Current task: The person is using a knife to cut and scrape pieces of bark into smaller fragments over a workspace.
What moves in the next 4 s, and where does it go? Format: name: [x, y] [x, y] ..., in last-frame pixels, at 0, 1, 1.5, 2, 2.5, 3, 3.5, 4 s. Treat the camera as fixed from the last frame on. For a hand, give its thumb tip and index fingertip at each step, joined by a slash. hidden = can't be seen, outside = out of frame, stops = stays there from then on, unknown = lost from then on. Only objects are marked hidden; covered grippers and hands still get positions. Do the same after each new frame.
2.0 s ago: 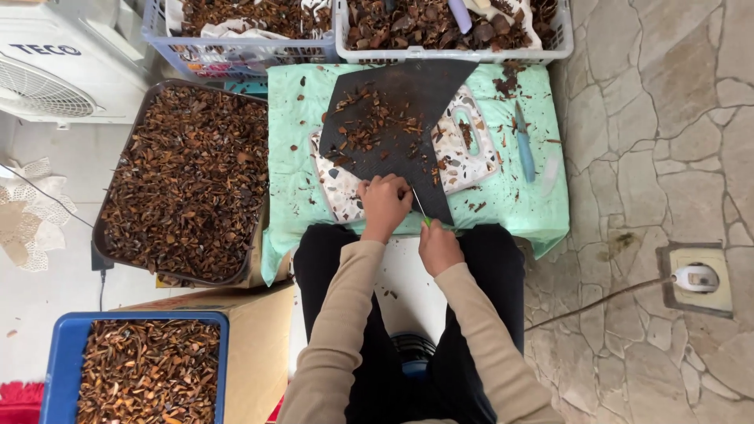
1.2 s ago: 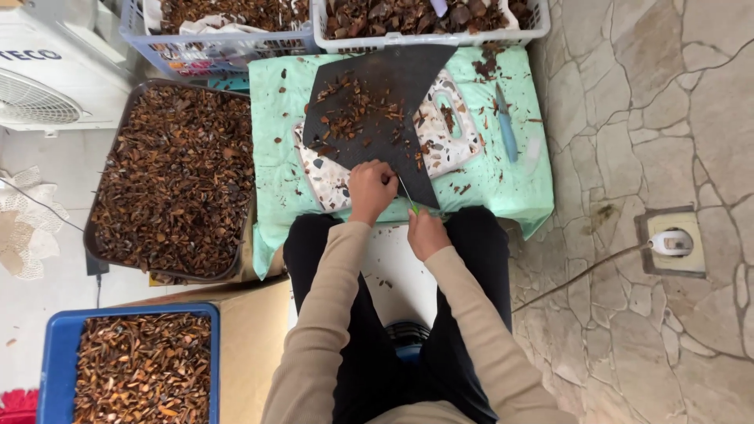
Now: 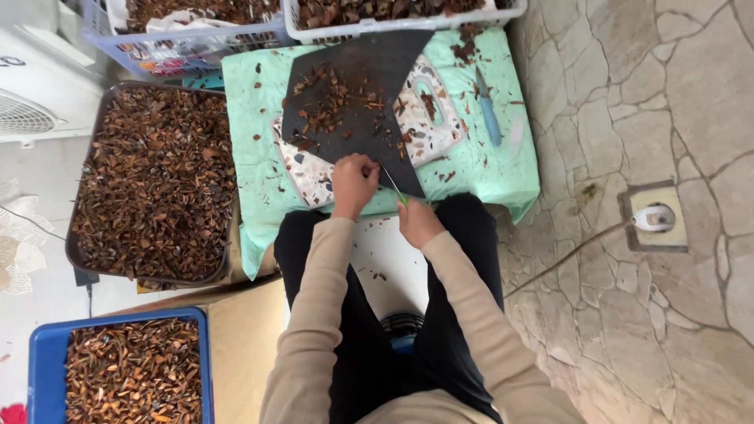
green-handled knife: [398, 193] [397, 191] [394, 192] [399, 192] [418, 179] [434, 190] [440, 197] [427, 196]
left hand: [375, 171]/[373, 171] [372, 168]/[373, 170] [372, 169]/[373, 170] [372, 167]/[369, 156] [380, 160]/[376, 161] [271, 211]/[265, 213] [96, 387]/[115, 383] [318, 200]/[319, 207]
right hand: [399, 202]/[406, 216] [398, 197]/[406, 212] [394, 195]/[401, 211] [398, 205]/[403, 217] [407, 191]/[410, 204] [419, 201]/[423, 213] [425, 206]/[429, 218] [431, 202]/[422, 213]

